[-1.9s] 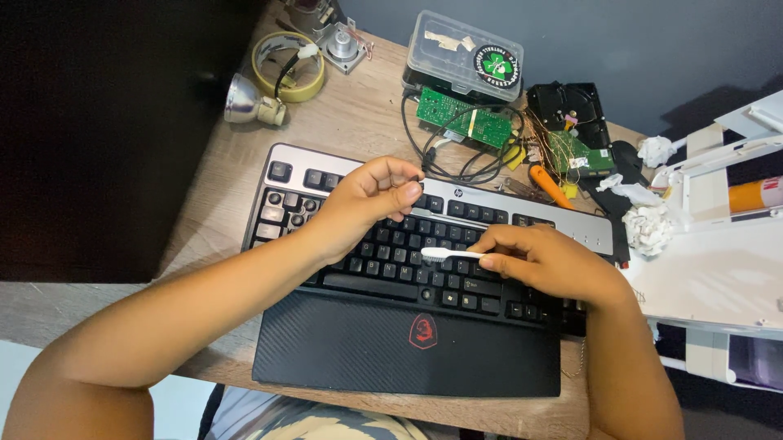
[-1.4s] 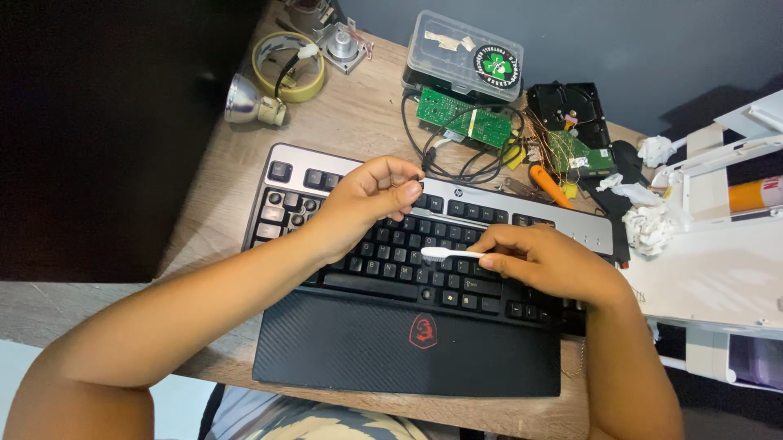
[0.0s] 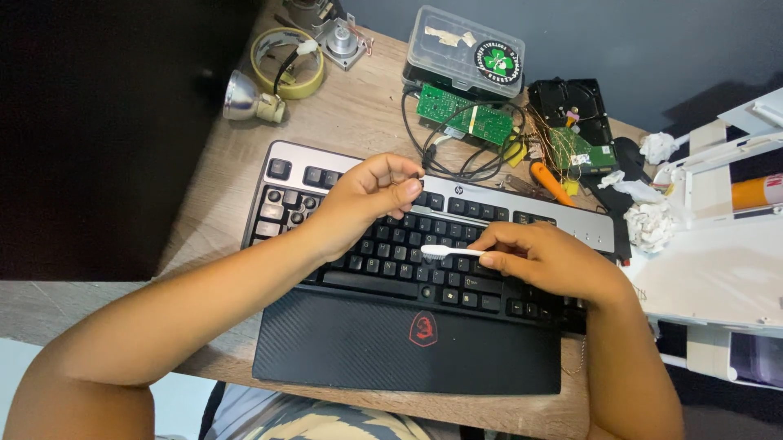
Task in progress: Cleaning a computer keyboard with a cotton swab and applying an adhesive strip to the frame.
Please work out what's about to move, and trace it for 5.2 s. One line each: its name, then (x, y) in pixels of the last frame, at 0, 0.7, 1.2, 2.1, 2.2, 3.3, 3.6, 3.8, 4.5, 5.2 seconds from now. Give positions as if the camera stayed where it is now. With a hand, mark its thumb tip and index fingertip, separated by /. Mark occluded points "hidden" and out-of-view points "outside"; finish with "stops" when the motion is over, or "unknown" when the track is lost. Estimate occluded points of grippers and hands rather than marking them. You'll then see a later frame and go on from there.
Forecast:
white and purple toothbrush: (470, 252) (469, 253) (468, 258) (469, 268) (470, 269) (470, 276) (473, 276) (470, 272) (470, 262) (480, 189)
small black keycap: (421, 182) (420, 182) (421, 182) (421, 180) (422, 180) (422, 182) (420, 180) (421, 181) (428, 170) (436, 159)
left hand: (416, 186)/(420, 174) (416, 185)/(420, 173) (416, 186)/(420, 174) (416, 188)/(421, 176) (417, 188)/(421, 176) (416, 187)/(420, 177) (416, 186)/(419, 174) (416, 186)/(421, 174) (433, 174)/(434, 167) (433, 171)/(442, 148)
right hand: (483, 254)/(475, 255) (482, 256)/(475, 255) (483, 264)/(482, 270) (485, 286)/(499, 285) (486, 286)/(495, 284) (489, 295)/(501, 293) (494, 294)/(498, 290) (487, 289)/(498, 288) (489, 271)/(491, 276) (489, 207)/(482, 192)

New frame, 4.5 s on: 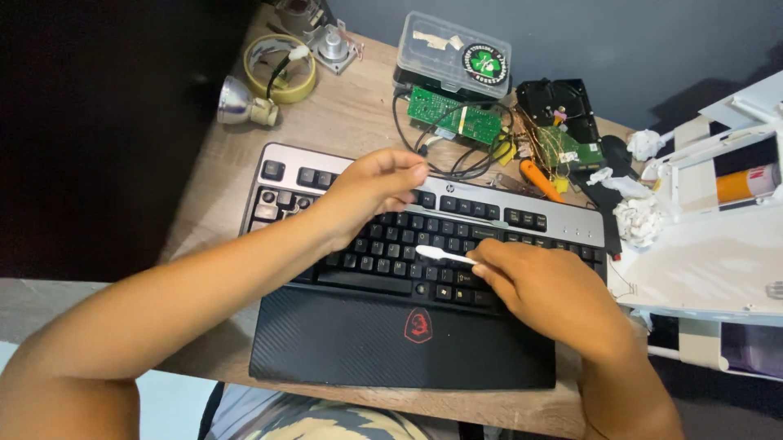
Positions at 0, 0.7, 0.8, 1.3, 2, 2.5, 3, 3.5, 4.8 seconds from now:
white and purple toothbrush: (461, 259) (470, 188) (468, 188) (464, 198) (471, 191) stops
left hand: (423, 174)/(425, 168) (422, 170)/(431, 149) (423, 172)/(432, 152) (430, 180)/(431, 155) (423, 170)/(430, 150) (422, 166)/(428, 148) (428, 170)/(432, 153) (425, 168)/(431, 152) (425, 168)/(424, 154)
right hand: (480, 267)/(482, 272) (478, 204)/(472, 190) (478, 205)/(470, 190) (471, 209)/(462, 195) (480, 204)/(471, 192) (472, 206)/(466, 194) stops

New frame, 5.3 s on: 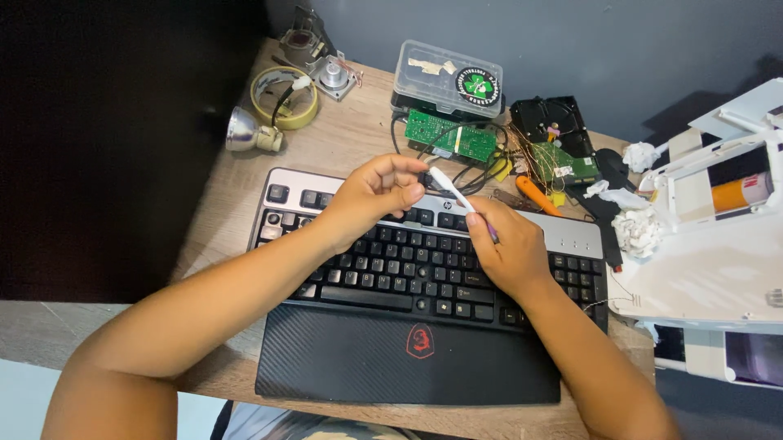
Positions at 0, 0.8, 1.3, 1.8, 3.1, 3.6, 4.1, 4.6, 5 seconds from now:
left hand: (423, 189)/(423, 167) (418, 182)/(422, 178) (415, 173)/(425, 177) (418, 180)/(425, 171) stops

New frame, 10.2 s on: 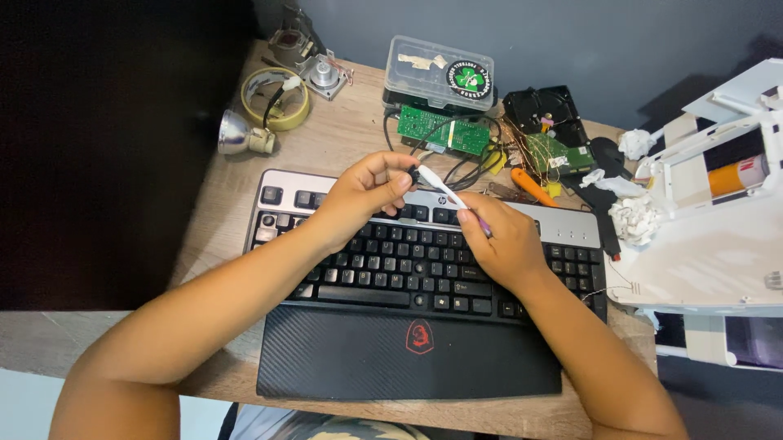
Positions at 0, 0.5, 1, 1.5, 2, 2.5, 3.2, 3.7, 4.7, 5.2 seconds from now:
left hand: (407, 179)/(414, 163) (404, 175)/(413, 161) (409, 180)/(415, 158) (409, 177)/(415, 164) (409, 177)/(413, 162) (412, 184)/(417, 161) (418, 190)/(422, 178) (404, 172)/(413, 164) (411, 182)/(416, 167) (413, 181)/(415, 159)

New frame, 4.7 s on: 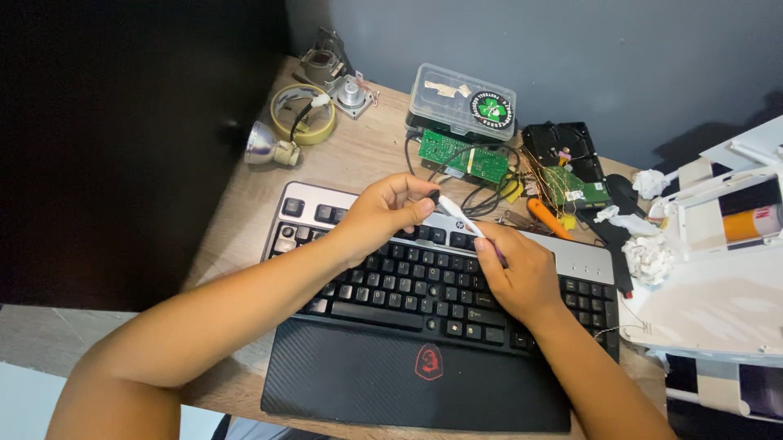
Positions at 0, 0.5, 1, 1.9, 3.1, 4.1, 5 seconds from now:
white and purple toothbrush: (472, 227) (474, 226) (475, 226) (479, 223) (477, 226) (464, 255) (456, 270)
left hand: (433, 205)/(437, 190) (435, 204)/(437, 183) (434, 203)/(439, 187) (431, 198)/(438, 180) (441, 210)/(443, 190) (446, 254)/(464, 239) outside
right hand: (477, 239)/(470, 227) (481, 239)/(472, 226) (482, 237)/(473, 224) (486, 234)/(476, 221) (485, 239)/(479, 219) (459, 258)/(464, 246) (451, 270)/(462, 260)

